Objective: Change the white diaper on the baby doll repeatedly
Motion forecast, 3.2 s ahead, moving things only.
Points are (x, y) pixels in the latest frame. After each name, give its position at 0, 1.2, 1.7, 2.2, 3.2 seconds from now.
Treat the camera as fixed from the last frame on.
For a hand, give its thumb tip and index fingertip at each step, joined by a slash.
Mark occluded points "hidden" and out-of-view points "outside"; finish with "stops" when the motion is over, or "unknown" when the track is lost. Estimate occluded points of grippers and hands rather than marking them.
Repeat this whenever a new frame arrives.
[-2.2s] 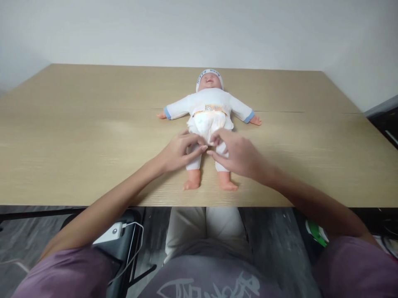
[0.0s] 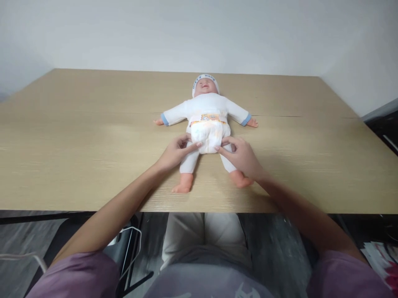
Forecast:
baby doll in white outfit: (208, 122) (209, 122) (239, 206) outside outside
white diaper: (208, 133) (211, 134) (257, 229) outside outside
left hand: (203, 144)/(199, 144) (185, 116)/(177, 108) (183, 209)/(168, 195) outside outside
right hand: (216, 148)/(220, 147) (227, 113)/(232, 108) (246, 160)/(249, 152) (225, 246)/(222, 234) (242, 261)/(243, 262)

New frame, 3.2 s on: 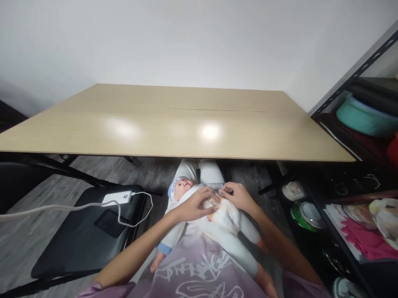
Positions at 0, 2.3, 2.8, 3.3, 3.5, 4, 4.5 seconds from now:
baby doll in white outfit: (208, 217) (203, 217) (203, 217) (203, 216) (203, 216) (196, 221) (215, 189)
white diaper: (224, 217) (213, 174) (210, 172) (210, 170) (210, 170) (210, 170) hidden
left hand: (219, 209)/(220, 204) (231, 237)/(236, 221) (230, 236)/(232, 222) (231, 239)/(234, 222) (231, 239)/(238, 223) (165, 225)/(161, 220) (182, 187)/(177, 177)
right hand: (221, 190)/(222, 195) (222, 186)/(221, 183) (212, 178)/(214, 173) unknown

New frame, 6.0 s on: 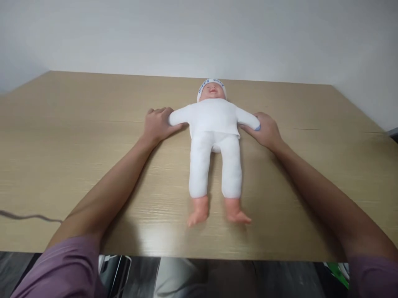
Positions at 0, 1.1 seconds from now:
baby doll in white outfit: (214, 132) (216, 120)
left hand: (186, 126)/(173, 119) (168, 122)/(164, 117)
right hand: (241, 127)/(249, 124) (256, 124)/(258, 114)

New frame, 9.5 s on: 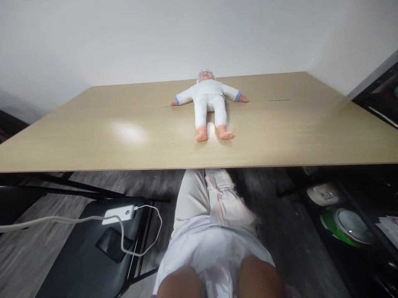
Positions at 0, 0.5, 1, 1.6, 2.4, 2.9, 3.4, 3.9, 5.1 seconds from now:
white diaper: (226, 201) (226, 201) (226, 201) (224, 202) (213, 189) (213, 189) (214, 190) (216, 191) (212, 167)

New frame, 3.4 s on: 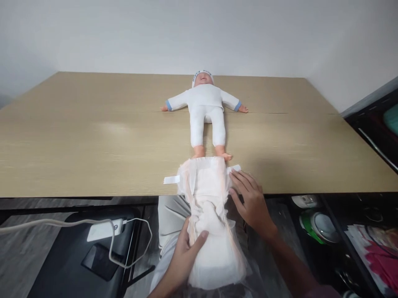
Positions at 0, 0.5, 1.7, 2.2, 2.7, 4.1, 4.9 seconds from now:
baby doll in white outfit: (205, 105) (205, 105) (206, 106) (203, 97) (200, 95) (201, 104) (202, 102)
white diaper: (210, 217) (213, 221) (208, 189) (213, 184) (205, 138) stops
right hand: (232, 189)/(229, 175) (216, 203)/(213, 179) (200, 191)/(197, 172) (198, 161)/(194, 147) (192, 113)/(199, 113) (231, 137)/(218, 139) (217, 150)/(211, 138)

